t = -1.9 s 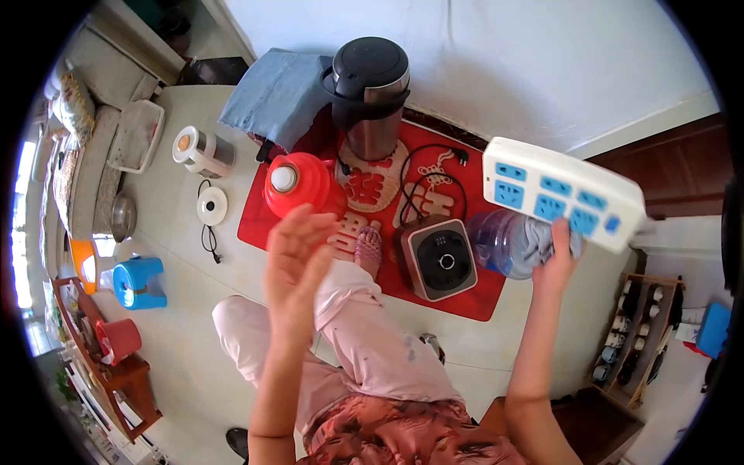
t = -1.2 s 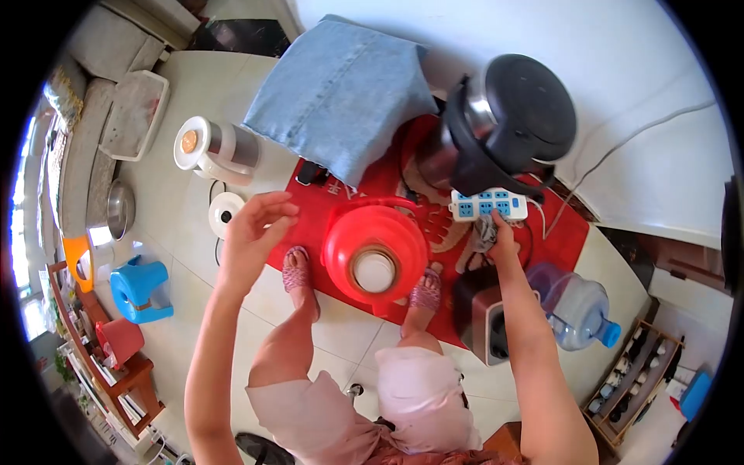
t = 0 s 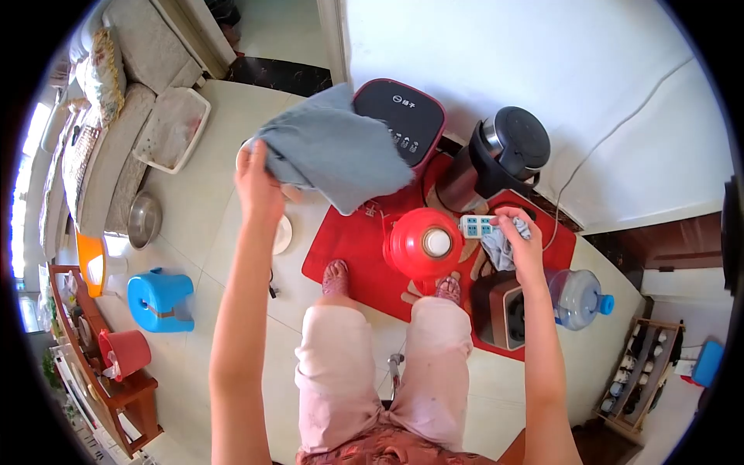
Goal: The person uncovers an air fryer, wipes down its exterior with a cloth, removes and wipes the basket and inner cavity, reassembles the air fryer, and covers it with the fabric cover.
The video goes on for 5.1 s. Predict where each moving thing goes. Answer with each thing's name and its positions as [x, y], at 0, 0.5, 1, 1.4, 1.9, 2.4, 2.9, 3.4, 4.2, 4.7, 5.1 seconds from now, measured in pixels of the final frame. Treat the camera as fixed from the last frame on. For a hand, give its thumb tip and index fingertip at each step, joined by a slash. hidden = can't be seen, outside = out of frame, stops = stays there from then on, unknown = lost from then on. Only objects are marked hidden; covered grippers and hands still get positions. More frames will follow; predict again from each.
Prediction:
grey wiping cloth: [502, 244] [446, 311] [425, 310] [451, 315] [473, 346] [424, 206] [428, 179] [408, 237] [343, 257] [301, 216] [299, 205]
blue denim cover: [335, 149] [285, 155] [307, 98] [317, 128] stops
red thermos flask: [423, 244] [423, 244] [424, 243] [454, 251] [484, 272] [467, 263] stops
maroon air fryer: [401, 126] [401, 126] [401, 126] [401, 126] [401, 126] [401, 126] [393, 133] [352, 187] [343, 235] [346, 239] [347, 240]
air fryer basket with handle: hidden [365, 183] [365, 183] [365, 183] [365, 183] [365, 183] [363, 184] [355, 255] hidden hidden hidden
left hand: [257, 139]/[262, 140] [251, 118]/[254, 121] [289, 86]/[283, 91] [348, 184]/[342, 176] [366, 192]/[355, 177] [368, 198]/[359, 191] [352, 116]/[347, 115] [311, 206]/[305, 198] [298, 264]/[290, 249] stops
right hand: [503, 219]/[499, 216] [432, 303]/[441, 293] [415, 286]/[418, 286] [453, 293]/[454, 290] [467, 327]/[479, 321] [411, 194]/[426, 183] [419, 143]/[418, 150] [393, 209]/[394, 201] [343, 268]/[332, 253] [306, 214]/[291, 210] [307, 205]/[292, 195]

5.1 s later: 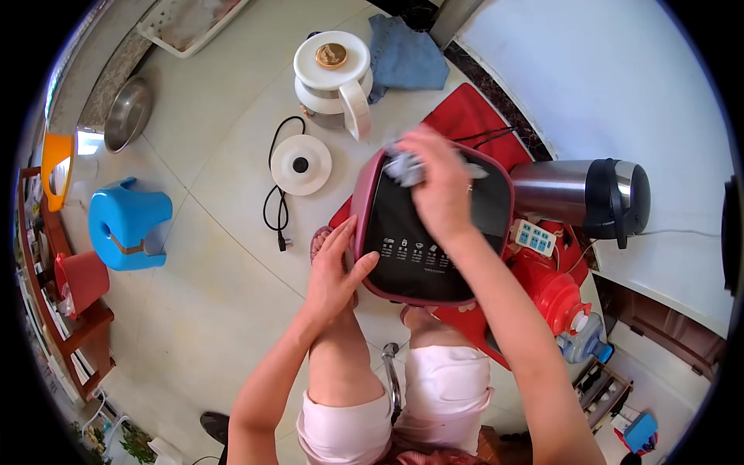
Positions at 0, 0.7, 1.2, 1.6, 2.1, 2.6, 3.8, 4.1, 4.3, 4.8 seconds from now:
grey wiping cloth: [409, 166] [440, 230] [379, 180] [373, 280] [489, 278] [500, 264] [440, 139] [463, 149] [478, 150] [478, 283]
maroon air fryer: [431, 224] [428, 218] [424, 215] [424, 215] [424, 215] [426, 215] [430, 208] [429, 205] [437, 232] [416, 296]
air fryer basket with handle: hidden hidden [394, 270] [394, 270] [394, 270] [391, 287] hidden hidden hidden hidden
left hand: [376, 257]/[355, 218] [365, 282]/[348, 240] [348, 289]/[339, 260] [309, 310]/[309, 288] [352, 307]/[356, 284] [425, 234]/[434, 202] [414, 202]/[435, 190] [415, 204]/[431, 183] [423, 175]/[408, 123] [403, 336]/[407, 291]
right hand: [418, 170]/[408, 148] [465, 243]/[437, 236] [404, 186]/[370, 171] [403, 280]/[366, 282] [507, 288]/[492, 283] [513, 280]/[510, 268] [453, 150]/[437, 139] [471, 160]/[461, 145] [482, 158]/[481, 153] [483, 302]/[481, 278]

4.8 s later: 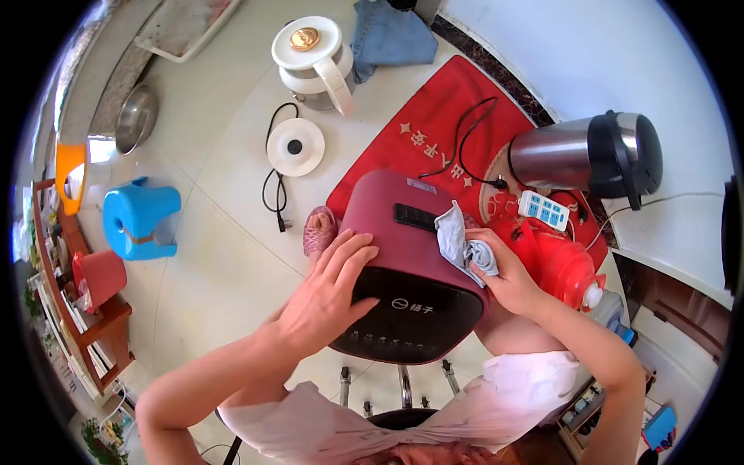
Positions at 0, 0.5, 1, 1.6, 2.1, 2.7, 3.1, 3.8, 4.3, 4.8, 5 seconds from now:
grey wiping cloth: [464, 246] [400, 297] [394, 225] [460, 275] [440, 216] [442, 267] [462, 228] [440, 263] [415, 325] [351, 285] [335, 263]
maroon air fryer: [407, 267] [394, 317] [402, 294] [400, 330] [391, 278] [401, 279] [403, 255] [408, 227] [402, 235] [376, 226] [373, 224]
air fryer basket with handle: hidden hidden hidden hidden hidden hidden hidden [399, 274] [381, 288] [361, 282] [347, 274]
left hand: [376, 304]/[375, 251] [376, 319]/[363, 304] [373, 332]/[356, 317] [370, 313]/[362, 297] [338, 211]/[321, 207] [351, 309]/[341, 287] [324, 278]/[327, 263] [333, 222]/[332, 212] [414, 321]/[413, 310] [346, 286]/[345, 278] [343, 269]/[329, 257]
right hand: [472, 268]/[466, 240] [418, 305]/[404, 288] [407, 229]/[399, 217] [467, 289]/[460, 280] [444, 229]/[438, 211] [444, 279]/[445, 256] [461, 249]/[462, 222] [446, 253]/[439, 249] [439, 357]/[430, 331] [413, 289]/[385, 252] [408, 287]/[385, 247]

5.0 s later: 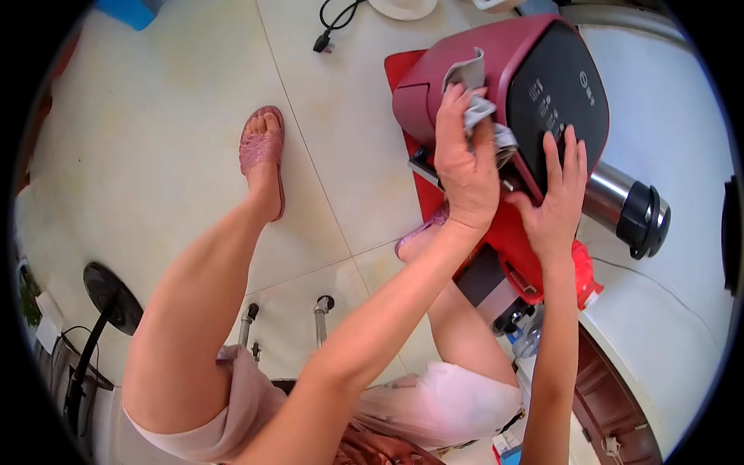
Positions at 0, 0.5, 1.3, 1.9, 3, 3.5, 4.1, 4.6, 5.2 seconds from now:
grey wiping cloth: [477, 102] [409, 100] [488, 26] [421, 198] [464, 193] [453, 179] [431, 196] [493, 282] [531, 235]
maroon air fryer: [509, 105] [498, 94] [520, 101] [547, 121] [531, 120] [530, 117] [525, 105] [516, 103] [516, 103]
air fryer basket with handle: [423, 134] [432, 143] [440, 139] [489, 184] [494, 201] [494, 201] [495, 198] [433, 140] [402, 175]
left hand: [485, 116]/[474, 91] [410, 102]/[401, 90] [490, 15]/[488, 27] [416, 166]/[421, 175] [556, 190]/[569, 161] [558, 193]/[566, 157] [551, 185]/[564, 158] [458, 180]/[440, 163] [382, 252]/[371, 244]
right hand: [506, 191]/[546, 133] [496, 190]/[543, 134] [500, 190]/[542, 136] [510, 213]/[571, 175] [476, 186]/[471, 185] [463, 178]/[461, 175] [453, 182]/[447, 174] [493, 282]/[511, 257] [539, 241]/[565, 196]

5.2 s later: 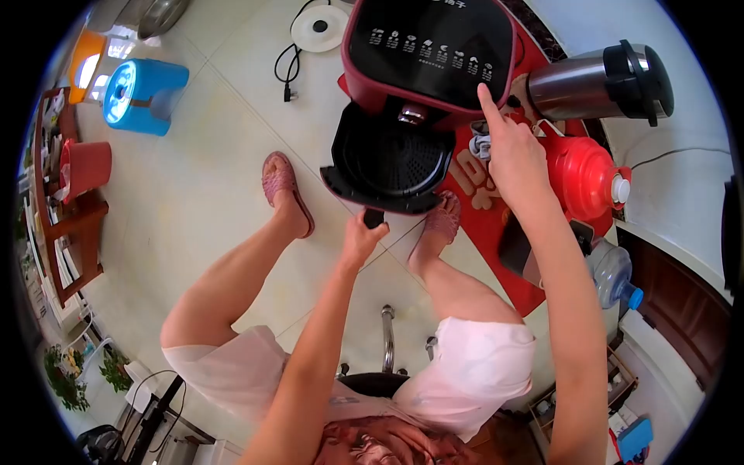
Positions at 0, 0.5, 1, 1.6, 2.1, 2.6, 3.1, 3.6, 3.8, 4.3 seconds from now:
grey wiping cloth: [480, 142] [522, 264] [484, 342] [420, 431] outside [544, 266] [499, 107] [478, 78] [481, 88] [460, 178]
air fryer basket with handle: [389, 160] [368, 249] [371, 332] [349, 321] [361, 320] [272, 276] [299, 235] [340, 253] [345, 271] [343, 322]
black perforated crisper plate: [398, 160] [380, 262] [332, 414] outside outside [439, 416] [449, 63] [431, 41] [426, 43] [379, 77]
left hand: [385, 225]/[376, 223] [371, 339]/[367, 331] [348, 405]/[340, 390] [348, 390]/[341, 369] [348, 399]/[349, 386] [293, 377]/[291, 366] [312, 357]/[306, 348] [327, 377]/[318, 369] [328, 388]/[321, 380] [334, 426]/[334, 410]
right hand: [497, 144]/[484, 88] [509, 233]/[506, 227] [399, 381]/[396, 363] [405, 432]/[423, 426] [546, 415]/[532, 408] [492, 318]/[463, 328] [460, 66]/[486, 68] [442, 46]/[472, 49] [441, 50]/[469, 55] [411, 159]/[452, 117]

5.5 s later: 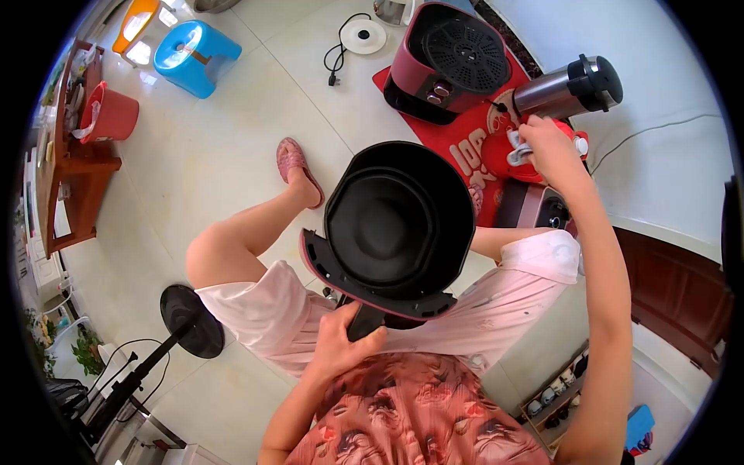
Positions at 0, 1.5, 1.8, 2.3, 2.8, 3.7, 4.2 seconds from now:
grey wiping cloth: [518, 148] hidden hidden [434, 315] [395, 367] [377, 198] [377, 244]
air fryer basket with handle: [395, 227] [325, 117] [331, 145] [360, 220] [356, 254] [386, 258] [395, 239]
left hand: [383, 331]/[371, 319] [349, 238]/[363, 216] [386, 272]/[393, 258] [429, 345]/[432, 328] [374, 374]/[392, 374] [389, 218]/[401, 205] [365, 240]/[371, 222]
right hand: [528, 156]/[522, 138] [363, 150]/[335, 134] [419, 207]/[402, 181] [411, 313]/[431, 292] [402, 309]/[416, 289] [466, 362]/[471, 341] [467, 342]/[474, 333]

